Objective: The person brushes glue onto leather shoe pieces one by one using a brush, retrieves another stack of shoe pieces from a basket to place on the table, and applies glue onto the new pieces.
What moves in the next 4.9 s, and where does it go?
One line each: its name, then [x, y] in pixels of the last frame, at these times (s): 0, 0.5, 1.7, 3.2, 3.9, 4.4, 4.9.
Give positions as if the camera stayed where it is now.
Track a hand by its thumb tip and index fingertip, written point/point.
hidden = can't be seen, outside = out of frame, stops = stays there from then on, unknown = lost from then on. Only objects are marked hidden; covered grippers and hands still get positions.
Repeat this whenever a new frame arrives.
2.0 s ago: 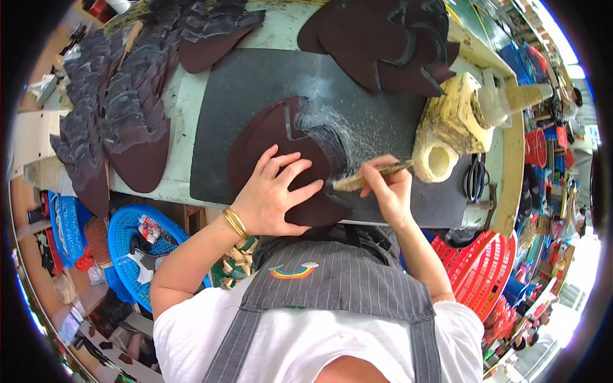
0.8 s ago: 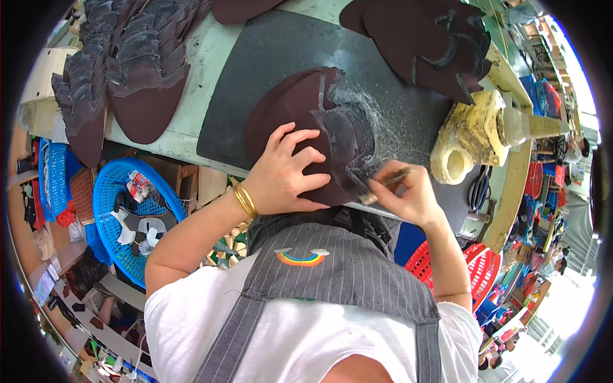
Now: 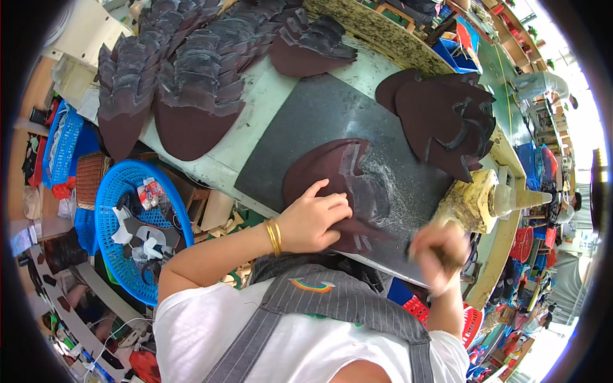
wooden glue brush: [436, 251] [388, 261] [411, 167] [402, 187] [380, 212] [395, 155] [428, 216]
maroon leather shoe piece: [337, 199] [317, 55] [299, 63] stops
left hand: [334, 233]/[346, 215] [301, 66]/[302, 47] [334, 247]/[366, 212] [338, 250]/[356, 220] [335, 250]/[339, 224] [340, 248]/[336, 224] [331, 232]/[340, 216]
right hand: [404, 238]/[408, 232] [375, 254]/[385, 253] [401, 155]/[403, 164] [395, 179]/[393, 185] [371, 204]/[376, 206] [386, 158]/[389, 156] [399, 213]/[406, 209]

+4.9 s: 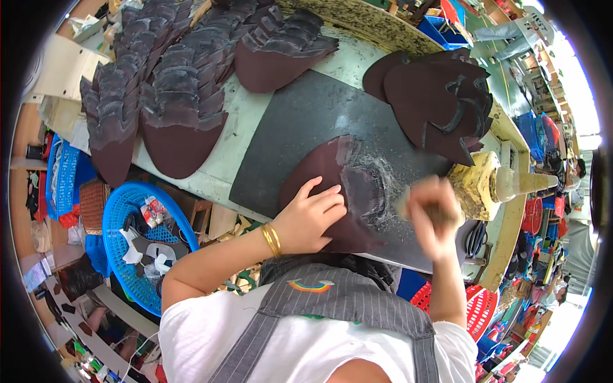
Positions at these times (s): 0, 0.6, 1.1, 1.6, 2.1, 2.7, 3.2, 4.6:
wooden glue brush: [429, 211] [478, 247] [454, 213] [411, 159] [404, 225] [375, 156] [375, 219] [401, 275]
maroon leather shoe piece: [330, 196] [281, 65] stops
left hand: [332, 232]/[339, 215] [317, 105]/[310, 66] [335, 253]/[370, 210] [339, 252]/[368, 210] [336, 250]/[358, 211] [337, 250]/[341, 216] [336, 247]/[337, 217] [334, 214]/[345, 195]
right hand: [399, 209]/[405, 205] [476, 241]/[477, 240] [460, 196]/[451, 194] [402, 147]/[402, 155] [404, 213]/[403, 214] [369, 156]/[374, 163] [367, 215]/[374, 219] [374, 260]/[380, 247]

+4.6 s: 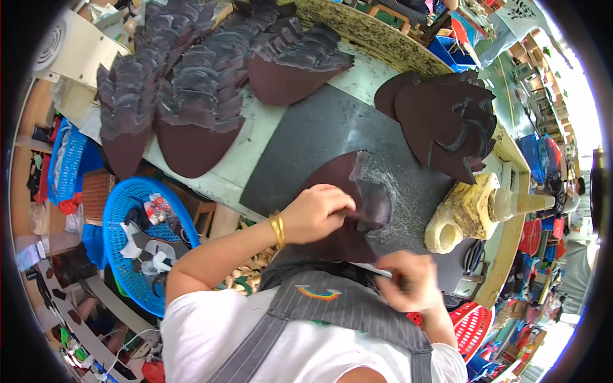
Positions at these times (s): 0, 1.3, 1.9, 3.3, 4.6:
wooden glue brush: [400, 281] [455, 221] [393, 170] [380, 224] [366, 260]
maroon leather shoe piece: [343, 203] [280, 81] stops
maroon leather shoe piece: hidden [335, 206] [335, 206] [335, 206] [297, 129]
left hand: [337, 222]/[348, 205] [334, 258]/[369, 222] [329, 260]/[366, 224] [335, 257]/[344, 237] [279, 160]/[283, 132]
right hand: [375, 266]/[380, 254] [460, 204]/[453, 202] [390, 165]/[392, 172] [367, 224]/[377, 228] [356, 259]/[366, 252]

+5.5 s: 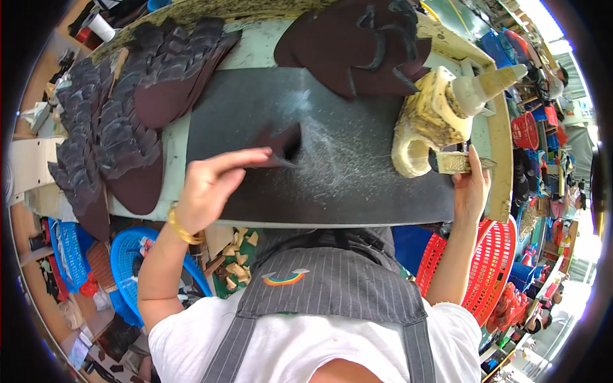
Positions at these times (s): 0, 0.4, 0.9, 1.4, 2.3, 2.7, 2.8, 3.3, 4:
wooden glue brush: [462, 163] [365, 133] [306, 115] [322, 161] [298, 195] [314, 152] [282, 119] [277, 103] [408, 178]
maroon leather shoe piece: [270, 148] [248, 181] [252, 185] [252, 185] [252, 185] [252, 185] [252, 185] [252, 185] [178, 95]
left hand: [236, 176]/[259, 157] [271, 221]/[282, 196] [282, 235]/[290, 195] [280, 233]/[283, 198] [282, 232]/[266, 208] [282, 232]/[263, 209] [283, 233]/[263, 210] [270, 236]/[268, 211] [204, 118]/[184, 108]
right hand: [469, 152]/[466, 149] [366, 118]/[363, 118] [290, 111]/[298, 117] [306, 151]/[308, 153] [286, 200]/[294, 196] [299, 156]/[302, 152] [271, 127]/[272, 120] [275, 105]/[281, 101] [408, 174]/[412, 179]

